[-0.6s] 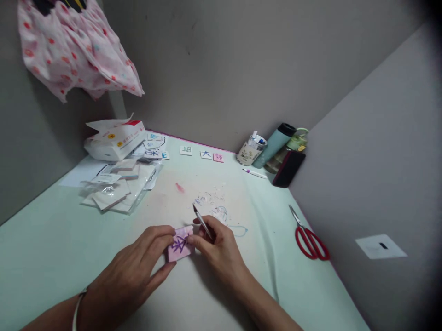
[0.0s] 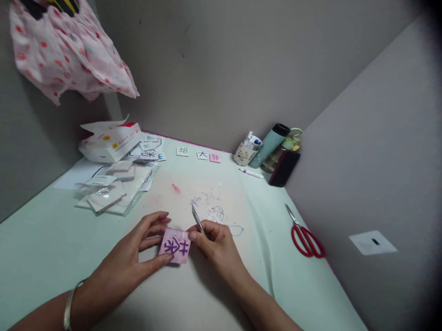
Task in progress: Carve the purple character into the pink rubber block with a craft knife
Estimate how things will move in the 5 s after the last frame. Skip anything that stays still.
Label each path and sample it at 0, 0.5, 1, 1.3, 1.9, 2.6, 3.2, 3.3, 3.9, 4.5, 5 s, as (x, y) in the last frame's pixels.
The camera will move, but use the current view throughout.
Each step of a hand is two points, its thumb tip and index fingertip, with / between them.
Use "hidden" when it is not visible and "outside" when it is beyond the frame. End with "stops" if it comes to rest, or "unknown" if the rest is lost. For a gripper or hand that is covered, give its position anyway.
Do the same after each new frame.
pink rubber block with purple character: (175, 246) (175, 252) (174, 254) (171, 246) (166, 247) (169, 251) (171, 252) (170, 251) (170, 252) (177, 266) (178, 270)
silver craft knife: (202, 231) (212, 223) (206, 233) (202, 229) (180, 246) (180, 245) (181, 244) (182, 244) (182, 245) (190, 239) (200, 238)
left hand: (171, 250)/(166, 217) (172, 251)/(174, 231) (173, 252)/(174, 231) (170, 246)/(168, 228) (170, 245)/(177, 247) (171, 246)/(171, 263) (171, 247)/(165, 265) (171, 247)/(163, 265) (171, 248)/(167, 266) (177, 264)/(178, 279) (180, 267)/(184, 261)
right hand: (188, 233)/(187, 242) (199, 223)/(206, 238) (188, 234)/(192, 251) (201, 222)/(191, 235) (195, 249)/(177, 233) (192, 251)/(180, 237) (190, 252)/(179, 238) (191, 252)/(179, 239) (190, 251)/(178, 240) (195, 238)/(185, 241) (187, 239)/(198, 256)

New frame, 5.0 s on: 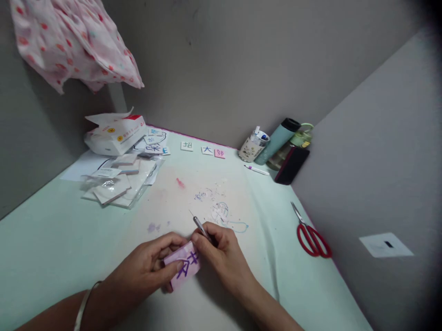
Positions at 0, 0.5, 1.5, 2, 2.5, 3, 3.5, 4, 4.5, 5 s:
pink rubber block with purple character: (183, 265) (181, 262) (174, 249) (178, 243) (177, 244) (172, 235) (155, 207) (169, 231) (174, 233) (172, 233)
silver craft knife: (205, 234) (206, 236) (206, 236) (211, 236) (211, 235) (208, 238) (196, 242) (202, 214) (211, 247) (200, 247)
left hand: (185, 262)/(189, 256) (183, 258)/(185, 255) (179, 242)/(180, 239) (178, 243)/(181, 237) (177, 240)/(181, 227) (169, 236)/(171, 211) (157, 215)/(150, 187) (169, 242)/(165, 208) (168, 255)/(186, 242) (168, 265)/(184, 245)
right hand: (192, 235)/(203, 252) (196, 238)/(198, 254) (184, 247)/(191, 251) (189, 242)/(191, 246) (192, 234)/(191, 250) (196, 231)/(191, 237) (191, 223)/(188, 231) (195, 201)/(196, 207) (211, 251)/(203, 245) (207, 255)/(196, 245)

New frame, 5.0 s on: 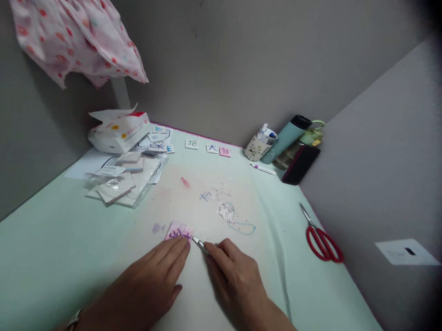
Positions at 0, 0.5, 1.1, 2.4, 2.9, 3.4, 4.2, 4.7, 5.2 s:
silver craft knife: (206, 249) (207, 249) (206, 247) (202, 244) (204, 245) (203, 241) (201, 242) (200, 241) (208, 244)
right hand: (214, 258)/(202, 247) (215, 256)/(203, 247) (214, 253)/(202, 242) (218, 255)/(203, 240) (219, 251)/(202, 240) (223, 247)/(206, 245) (219, 255)/(204, 238) (218, 255)/(203, 238) (212, 245)/(201, 247)

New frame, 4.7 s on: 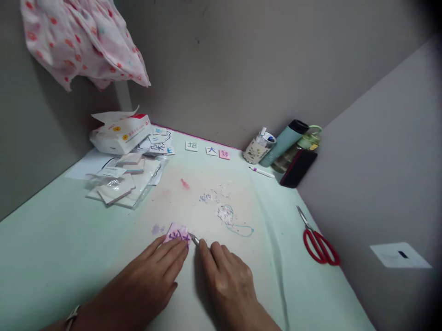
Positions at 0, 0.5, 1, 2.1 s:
right hand: (216, 257)/(202, 240) (210, 247)/(200, 249) (211, 242)/(200, 244) (215, 250)/(202, 248)

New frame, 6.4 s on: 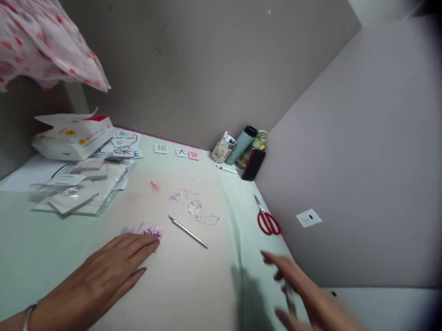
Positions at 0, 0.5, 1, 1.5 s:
black smartphone: (290, 299) (241, 233) (241, 228) (240, 226)
right hand: (266, 280)/(256, 243) (236, 225)/(242, 206) (240, 235)/(248, 218) (237, 232)/(249, 213)

